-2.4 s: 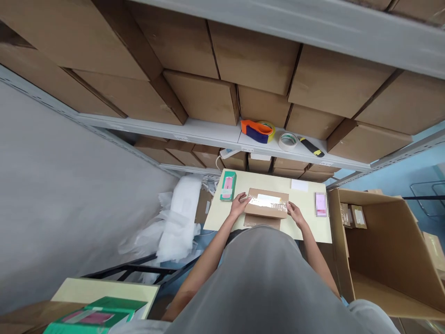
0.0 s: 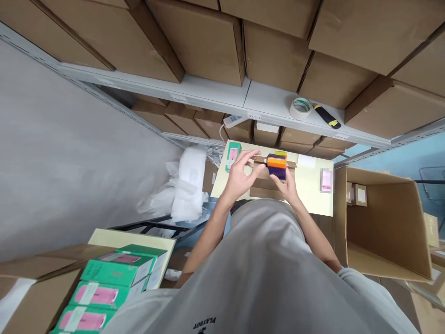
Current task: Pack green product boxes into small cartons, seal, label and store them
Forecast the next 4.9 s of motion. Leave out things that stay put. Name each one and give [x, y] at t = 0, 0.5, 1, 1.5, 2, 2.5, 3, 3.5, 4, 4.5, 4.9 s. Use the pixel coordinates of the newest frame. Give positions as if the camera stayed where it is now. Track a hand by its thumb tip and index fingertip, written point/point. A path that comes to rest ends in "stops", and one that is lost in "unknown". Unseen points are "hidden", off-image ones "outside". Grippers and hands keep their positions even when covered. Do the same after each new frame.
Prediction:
orange and blue tape dispenser: [277, 165] [284, 164] [286, 167] [286, 180] [282, 160] [274, 167] [271, 170] [271, 175] [274, 175] [276, 172] [278, 173]
left hand: [263, 165]/[261, 152] [273, 163]/[274, 152] [271, 166]/[270, 168] [252, 164]/[249, 167] [253, 159]/[250, 164] [250, 165]/[247, 169] [249, 171]/[246, 174] [253, 173]/[253, 176] stops
right hand: [270, 175]/[272, 165] [284, 177]/[280, 169] [285, 180]/[281, 176] [285, 189]/[291, 188] [285, 168]/[291, 168] [276, 174]/[285, 175] [269, 177]/[282, 175] [265, 184]/[278, 182] [269, 184]/[281, 182] [272, 181]/[283, 181] [270, 182]/[273, 181]

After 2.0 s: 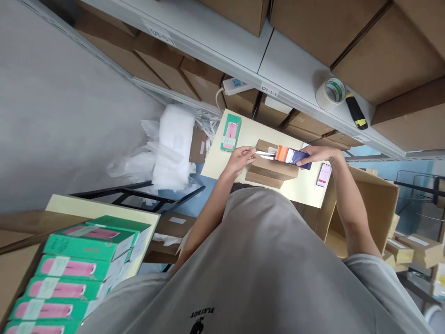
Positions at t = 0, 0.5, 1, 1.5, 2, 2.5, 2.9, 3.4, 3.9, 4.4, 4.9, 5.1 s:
orange and blue tape dispenser: [293, 157] [281, 162] [277, 164] [276, 170] [278, 169] [282, 167] [283, 167] [287, 167] [328, 180] [312, 180] [303, 179] [301, 180]
left hand: [259, 147]/[253, 151] [253, 153]/[247, 155] [249, 157]/[245, 159] [254, 161]/[251, 162] [256, 160]/[252, 159] [258, 159]/[254, 158] stops
right hand: [297, 169]/[300, 166] [284, 172]/[292, 172] [275, 174]/[287, 171] [269, 180]/[281, 177] [273, 180]/[283, 177] [277, 177]/[286, 176] [273, 176]/[275, 174] [274, 172]/[277, 172] [324, 185]/[328, 190] [305, 185]/[309, 188] [297, 183]/[300, 181] [296, 186]/[296, 181]

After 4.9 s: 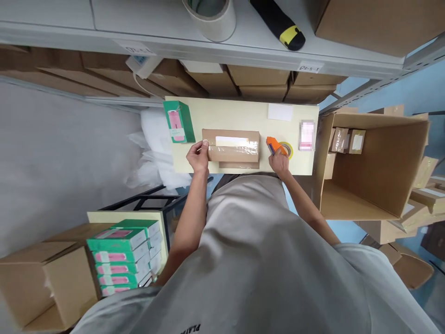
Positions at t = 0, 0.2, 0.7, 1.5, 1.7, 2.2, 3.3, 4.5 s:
small brown cardboard carton: [232, 148] [232, 148] [232, 148] [229, 148] [219, 132] [220, 143] [217, 131] [219, 133]
left hand: [206, 140]/[204, 142] [206, 140]/[204, 142] [214, 144]/[209, 142] [213, 145]/[209, 144] [196, 141]/[192, 132] [192, 143]/[197, 153] [182, 141]/[196, 150] [193, 140]/[194, 129]
right hand: [273, 155]/[279, 151] [275, 158]/[277, 152] [254, 148]/[259, 146] [237, 144]/[259, 143] [235, 144]/[254, 136] [246, 153]/[248, 158] [244, 136]/[252, 136] [251, 140]/[259, 129]

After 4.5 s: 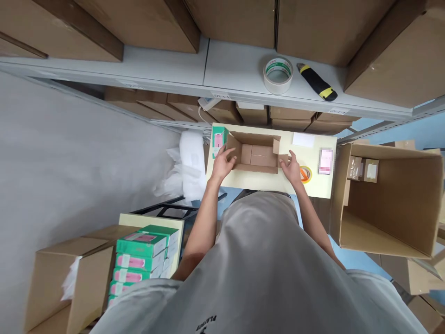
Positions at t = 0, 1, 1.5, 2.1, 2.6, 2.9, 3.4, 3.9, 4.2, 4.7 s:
small brown cardboard carton: [254, 153] [241, 197] [123, 303] outside outside outside outside outside outside outside
left hand: [234, 157]/[235, 149] [206, 212]/[207, 201] outside/[102, 324] outside outside outside outside outside outside outside
right hand: [281, 160]/[287, 151] [271, 183]/[279, 189] [120, 282]/[156, 259] [20, 333]/[68, 300] [17, 333]/[60, 298] outside [95, 292]/[82, 288] [94, 288]/[98, 280] [93, 288]/[99, 280] outside

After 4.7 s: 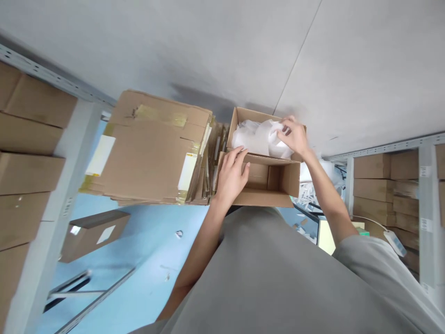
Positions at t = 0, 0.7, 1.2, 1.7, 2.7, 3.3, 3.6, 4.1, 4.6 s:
small brown cardboard carton: [263, 180] [258, 180] [259, 180] [261, 178] [257, 181] [257, 182] [260, 184] [263, 181] [294, 212]
white foam sheet: [277, 140] [262, 176] [263, 176] [263, 176] [263, 176] hidden hidden hidden hidden
white foam sheet: hidden hidden hidden hidden [265, 134] [253, 178] [257, 181] [263, 178] [297, 209]
left hand: [246, 164]/[251, 150] [248, 165]/[251, 149] [248, 166]/[249, 148] [248, 164]/[248, 146] [248, 166]/[250, 148] [249, 167]/[250, 147] [242, 172]/[235, 148] [227, 182]/[221, 182] [260, 208]/[255, 206]
right hand: [275, 130]/[276, 130] [272, 177]/[267, 177] [272, 144]/[272, 140] [270, 148]/[268, 144] [281, 169]/[277, 170] [266, 186]/[260, 187] [289, 185]/[293, 172] [296, 192]/[297, 194] [327, 233]/[325, 235]

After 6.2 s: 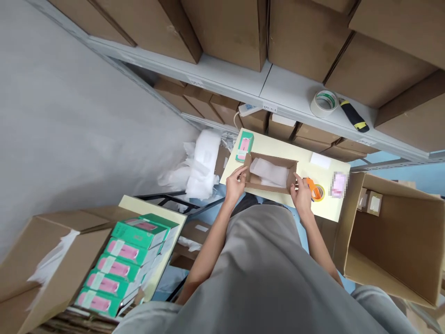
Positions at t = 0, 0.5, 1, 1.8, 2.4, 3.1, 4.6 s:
small brown cardboard carton: [270, 173] [268, 174] [269, 177] [267, 177] [268, 177] [267, 174] [47, 326]
green product box with pink picture: [245, 147] [245, 147] [240, 147] [276, 173] [271, 175] [266, 173] outside
white foam sheet: [270, 172] [269, 176] [269, 176] [269, 176] [269, 176] [272, 182] [86, 312]
left hand: [244, 174]/[248, 167] [238, 152]/[235, 148] [243, 156]/[239, 155] [255, 181]/[263, 166] [257, 179]/[265, 168] [244, 170]/[243, 165] outside
right hand: [293, 184]/[292, 176] [289, 183]/[292, 175] [290, 183]/[294, 178] [282, 183]/[288, 175] [280, 185]/[279, 171] [292, 173]/[296, 178] [53, 296]/[112, 274]

